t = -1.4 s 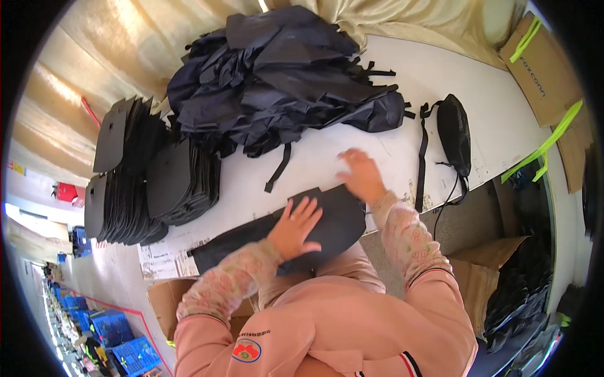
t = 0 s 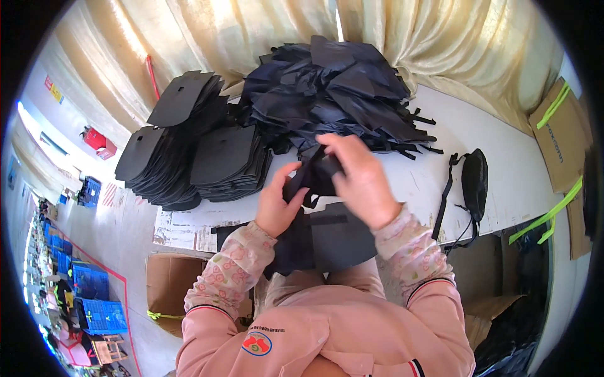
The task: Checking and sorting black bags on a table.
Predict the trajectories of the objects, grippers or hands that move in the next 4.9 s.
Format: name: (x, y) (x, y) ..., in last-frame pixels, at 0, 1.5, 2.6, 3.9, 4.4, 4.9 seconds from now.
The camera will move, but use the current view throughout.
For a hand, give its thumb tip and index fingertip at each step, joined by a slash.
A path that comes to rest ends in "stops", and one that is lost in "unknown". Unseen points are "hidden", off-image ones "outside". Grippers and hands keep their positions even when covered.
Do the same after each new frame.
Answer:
black fabric bag piece with strap: (316, 174) (322, 245) (308, 242) (286, 243) (287, 243) (295, 245)
stiff black slotted panel: (223, 156) (223, 156) (223, 156) (223, 156) (221, 147) (283, 208)
left hand: (305, 189)/(299, 163) (302, 257)/(302, 230) (254, 231)/(249, 223) (229, 181)/(222, 165) (213, 173)/(215, 158) (246, 245)/(263, 223)
right hand: (332, 167)/(327, 144) (406, 315)/(389, 309) (357, 222)/(357, 204) (285, 223)/(284, 220) (296, 216)/(296, 213) (304, 195)/(306, 192)

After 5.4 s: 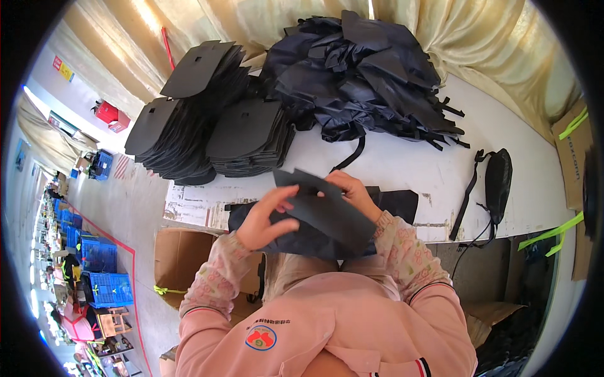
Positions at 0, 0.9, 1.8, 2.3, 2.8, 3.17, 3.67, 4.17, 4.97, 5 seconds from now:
black fabric bag piece with strap: (307, 239) (315, 224) (310, 219) stops
stiff black slotted panel: (327, 211) (371, 221) (364, 220) (364, 216) (386, 230) stops
black fabric bag piece with strap: hidden hidden hidden hidden hidden (382, 137) (333, 171) (354, 223) (347, 218) (347, 217)
left hand: (296, 225)/(297, 191) (188, 205)/(185, 204) (351, 209)/(364, 198) (353, 204)/(363, 191) (355, 256)/(367, 225) (318, 183)/(343, 177) (303, 173)/(306, 162) (344, 232)/(359, 212) (328, 284)/(356, 272) (326, 286)/(352, 276)
right hand: (325, 194)/(321, 189) (371, 197)/(357, 182) (369, 209)/(353, 185) (368, 208)/(356, 182) (397, 133)/(396, 119) (339, 178)/(332, 159) (350, 190)/(341, 181) (342, 248)/(324, 238) (353, 294)/(334, 292) (354, 296)/(334, 294)

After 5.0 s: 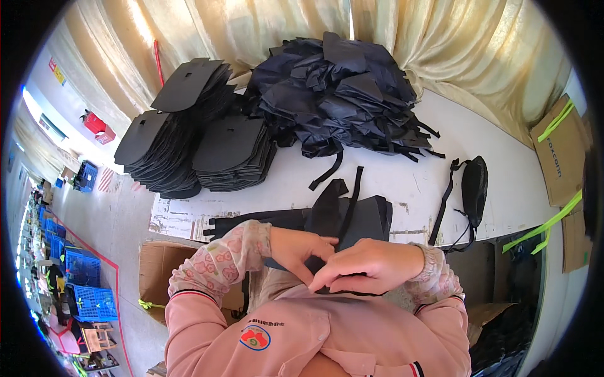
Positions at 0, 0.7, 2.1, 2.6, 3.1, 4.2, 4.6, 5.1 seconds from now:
black fabric bag piece with strap: (326, 221) (315, 249) (295, 247) (284, 236) (289, 232) (334, 237) (260, 226) (287, 236)
stiff black slotted panel: (227, 143) (227, 143) (227, 143) (227, 143) (249, 166) (294, 220) (316, 231) (343, 231)
left hand: (309, 289)/(333, 279) (217, 259)/(213, 242) (286, 230)/(287, 202) (224, 173)/(221, 154) (224, 209)/(227, 201) (282, 208)/(284, 201) (179, 205)/(179, 204) (251, 205)/(247, 192)
right hand: (335, 293)/(317, 291) (405, 224)/(398, 212) (283, 211)/(274, 193) (291, 199)/(287, 199) (291, 176)/(293, 176) (302, 210)/(293, 213) (332, 209)/(322, 194) (352, 215)/(343, 197)

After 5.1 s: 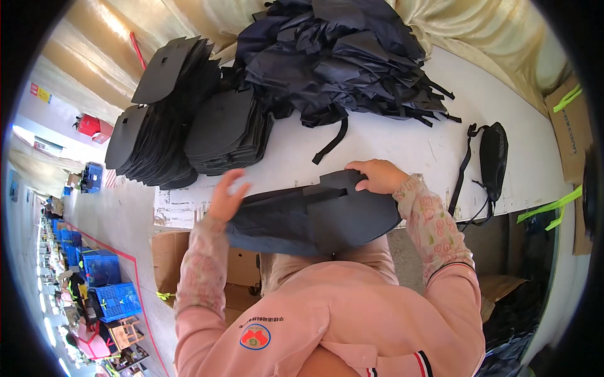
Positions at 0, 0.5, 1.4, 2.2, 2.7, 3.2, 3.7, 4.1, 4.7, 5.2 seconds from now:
stiff black slotted panel: (351, 211) (345, 219) (345, 222) (345, 222) (345, 222) (345, 222) (345, 222) (345, 222) hidden hidden
black fabric bag piece with strap: hidden hidden hidden (364, 96) (360, 128) (355, 131) (327, 150) (304, 185) (301, 227) (309, 216)
left hand: (249, 187)/(244, 174) (335, 201)/(348, 183) (345, 202)/(351, 172) (315, 181)/(299, 155) (309, 163)/(312, 147) (326, 160)/(318, 149) (285, 171)/(283, 162) (282, 188)/(290, 176) (229, 231)/(220, 220) (241, 209)/(236, 200)
right hand: (361, 189)/(350, 169) (356, 197)/(343, 171) (361, 175)/(360, 152) (310, 164)/(309, 157) (348, 152)/(348, 136) (351, 169)/(324, 153) (379, 191)/(356, 174) (362, 248)/(351, 245) (390, 189)/(392, 184) (344, 217)/(341, 189)

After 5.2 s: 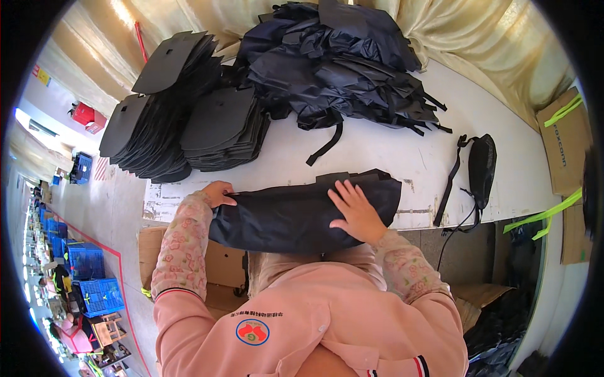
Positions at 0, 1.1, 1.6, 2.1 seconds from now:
black fabric bag piece with strap: (302, 217) (287, 222) stops
left hand: (234, 206)/(230, 197) (202, 187)/(202, 184) (217, 193)/(224, 189) (225, 150)/(215, 123)
right hand: (337, 219)/(336, 192) (329, 209)/(326, 180) (272, 174)/(264, 160) (261, 163)/(249, 160)

